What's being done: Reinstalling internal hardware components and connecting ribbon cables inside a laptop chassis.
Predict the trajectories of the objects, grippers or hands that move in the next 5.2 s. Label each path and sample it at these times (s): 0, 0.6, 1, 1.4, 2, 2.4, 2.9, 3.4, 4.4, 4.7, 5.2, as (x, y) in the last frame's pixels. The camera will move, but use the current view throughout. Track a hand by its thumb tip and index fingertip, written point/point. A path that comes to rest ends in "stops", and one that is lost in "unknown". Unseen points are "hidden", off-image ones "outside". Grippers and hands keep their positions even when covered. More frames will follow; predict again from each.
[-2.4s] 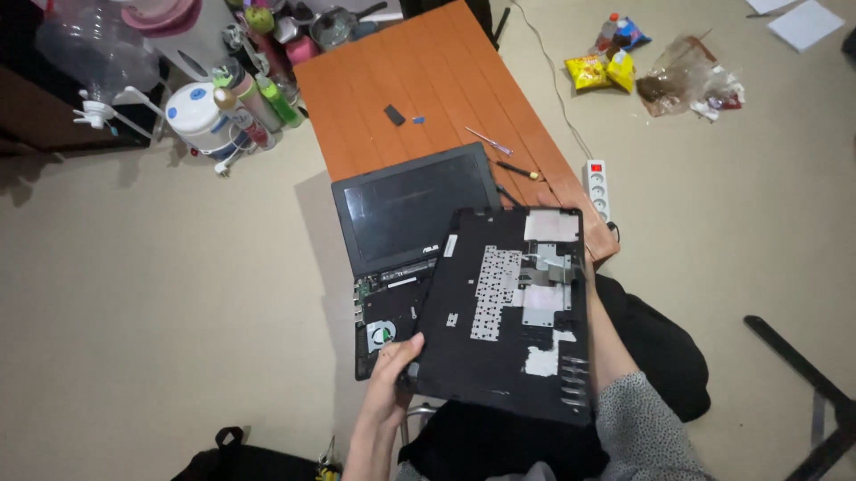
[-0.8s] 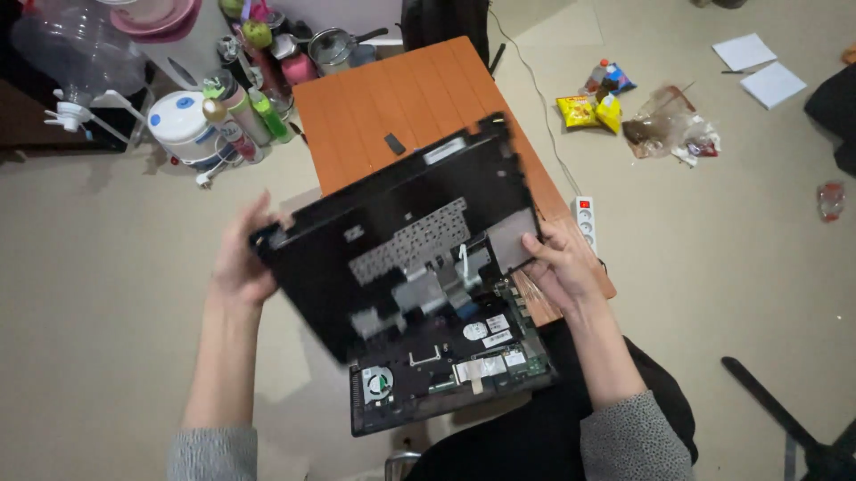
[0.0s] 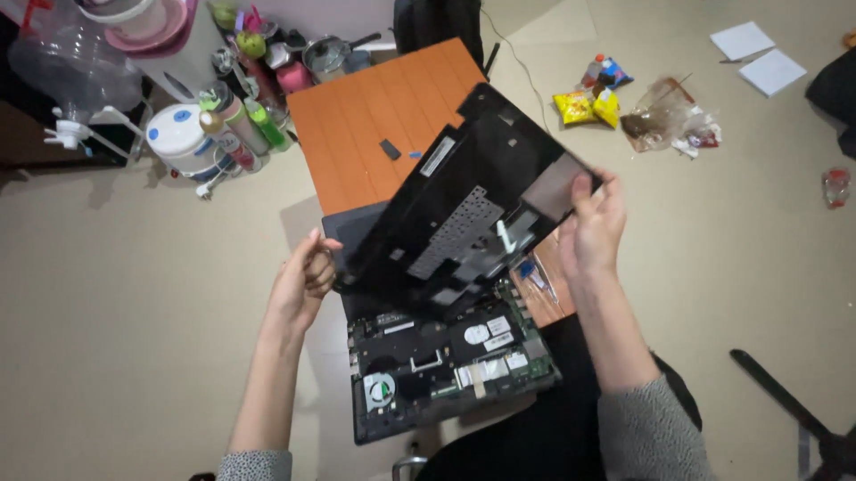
black laptop keyboard cover panel: (461, 214) (469, 229) (431, 235) (416, 232) (421, 237) stops
left hand: (312, 231)/(336, 242) (349, 256)/(343, 251) (337, 246)/(338, 285) (325, 243)/(334, 287) (326, 242)/(334, 271) (305, 255)/(325, 286) (464, 323)/(491, 350) (443, 322)/(478, 334) (431, 297)/(472, 278) (431, 299)/(469, 274) (431, 298)/(467, 270)
right hand: (585, 176)/(593, 167) (375, 214)/(339, 206) (360, 220)/(347, 187) (536, 255)/(536, 241) (533, 315)/(540, 315) (527, 325)/(531, 320) (536, 318)/(536, 312) (539, 323)/(545, 322) (560, 301)/(565, 301) (565, 279)/(563, 272) (546, 279)/(546, 274)

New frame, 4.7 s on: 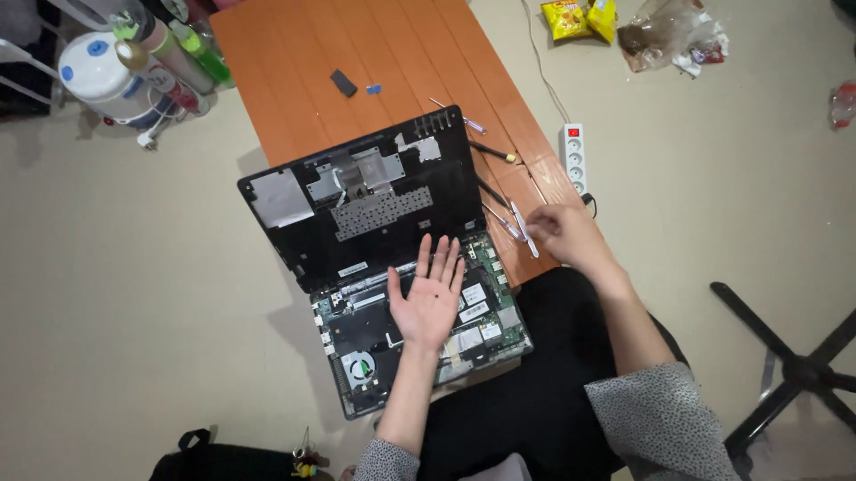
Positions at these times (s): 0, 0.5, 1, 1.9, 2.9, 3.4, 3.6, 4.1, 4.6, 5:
purple-handled screwdriver: (504, 223) (505, 220) (491, 253) (448, 286) (488, 252) (483, 254) (470, 254) (488, 256) (522, 258) (500, 270)
left hand: (386, 267)/(427, 236) (386, 267)/(424, 232) (392, 269)/(422, 230) (393, 267)/(421, 230) (454, 266)/(455, 264) (450, 265)/(447, 261) (457, 265)/(455, 264) stops
right hand: (531, 234)/(529, 225) (511, 235)/(511, 229) (464, 272)/(468, 264) (438, 297)/(443, 287) (456, 266)/(460, 265) (490, 238)/(465, 271) (476, 252)/(461, 270) (490, 239)/(480, 249) (499, 267)/(499, 256) (498, 275)/(487, 267)

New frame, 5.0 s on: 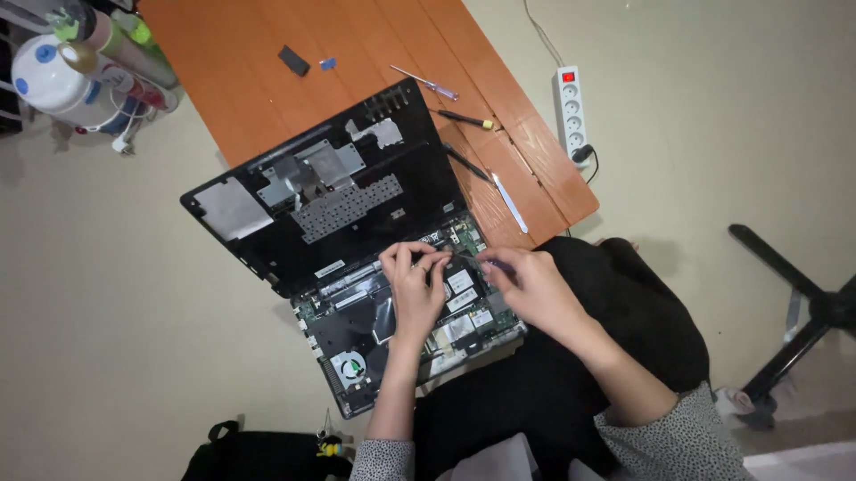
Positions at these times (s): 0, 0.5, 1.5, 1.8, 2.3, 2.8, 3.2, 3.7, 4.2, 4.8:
purple-handled screwdriver: (492, 265) (489, 260) (539, 193) (543, 183) (518, 201) (505, 219) (490, 208) (483, 210) (497, 253) (497, 253)
right hand: (491, 270)/(479, 261) (490, 270)/(478, 257) (533, 202)/(520, 184) (542, 198)/(527, 174) (527, 226)/(507, 200) (500, 229)/(493, 212) (496, 231)/(488, 219) (489, 230)/(481, 207) (407, 439)/(371, 401) outside/(468, 416)

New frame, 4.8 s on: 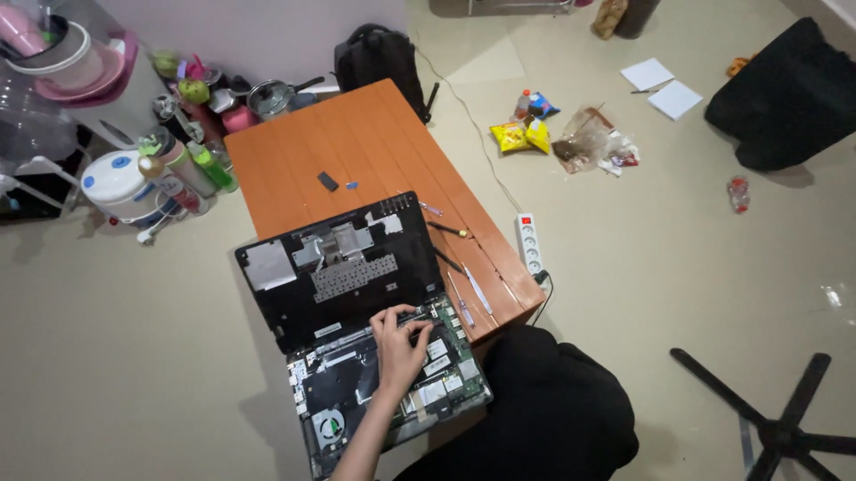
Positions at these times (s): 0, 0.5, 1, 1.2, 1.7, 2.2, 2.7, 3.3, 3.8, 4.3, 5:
black precision screwdriver: (449, 261) (449, 261) (449, 261) (449, 261) (449, 261) (449, 261) (453, 274) (472, 247) (465, 279) (463, 272) (455, 285)
right hand: (460, 420)/(445, 357) (448, 361)/(462, 314) (495, 239)/(516, 223) (477, 247)/(488, 230) (475, 261)/(466, 241) (472, 280)/(457, 266) (468, 278)/(459, 269) (474, 270)/(475, 263) (471, 298)/(471, 291) (467, 295)/(467, 287) (454, 312)/(452, 303)

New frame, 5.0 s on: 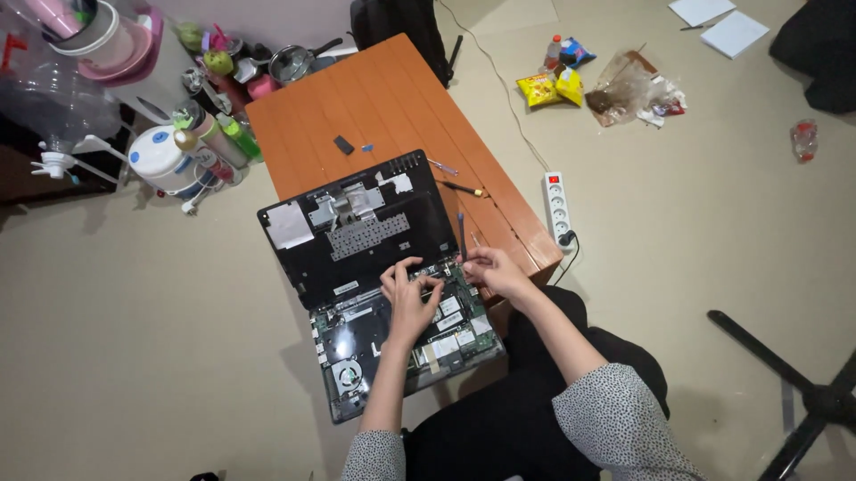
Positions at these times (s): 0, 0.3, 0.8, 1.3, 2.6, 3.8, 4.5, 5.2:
black precision screwdriver: (461, 237) (471, 238) (469, 265) (466, 265) (459, 266) (450, 262) (441, 265) (438, 265)
right hand: (465, 265)/(464, 256) (465, 267)/(468, 258) (453, 285)/(451, 275) (456, 286)/(453, 273) (457, 290)/(450, 282) (455, 284)/(451, 279) (439, 282)/(441, 274) (431, 277)/(440, 276)

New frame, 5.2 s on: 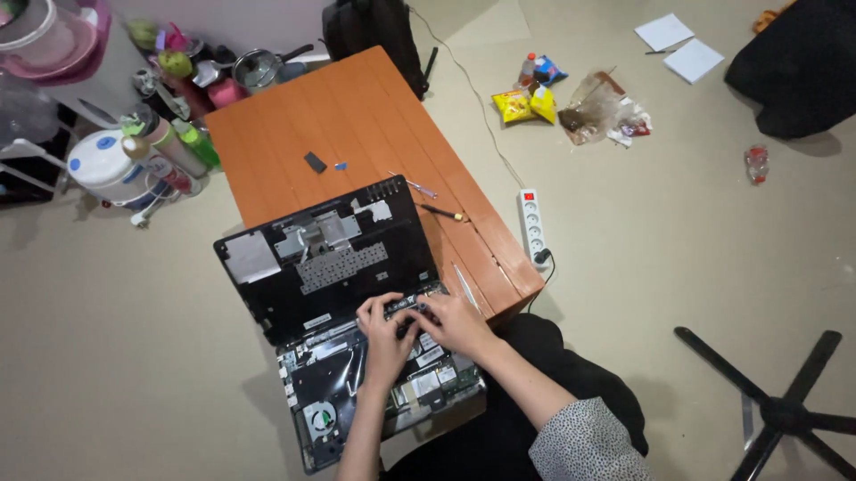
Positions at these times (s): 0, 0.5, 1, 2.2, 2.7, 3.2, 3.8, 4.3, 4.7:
right hand: (415, 316)/(424, 313) (416, 327)/(411, 307) (424, 318)/(429, 311) (431, 312)/(435, 300) (434, 315)/(430, 309) (425, 318)/(427, 304) stops

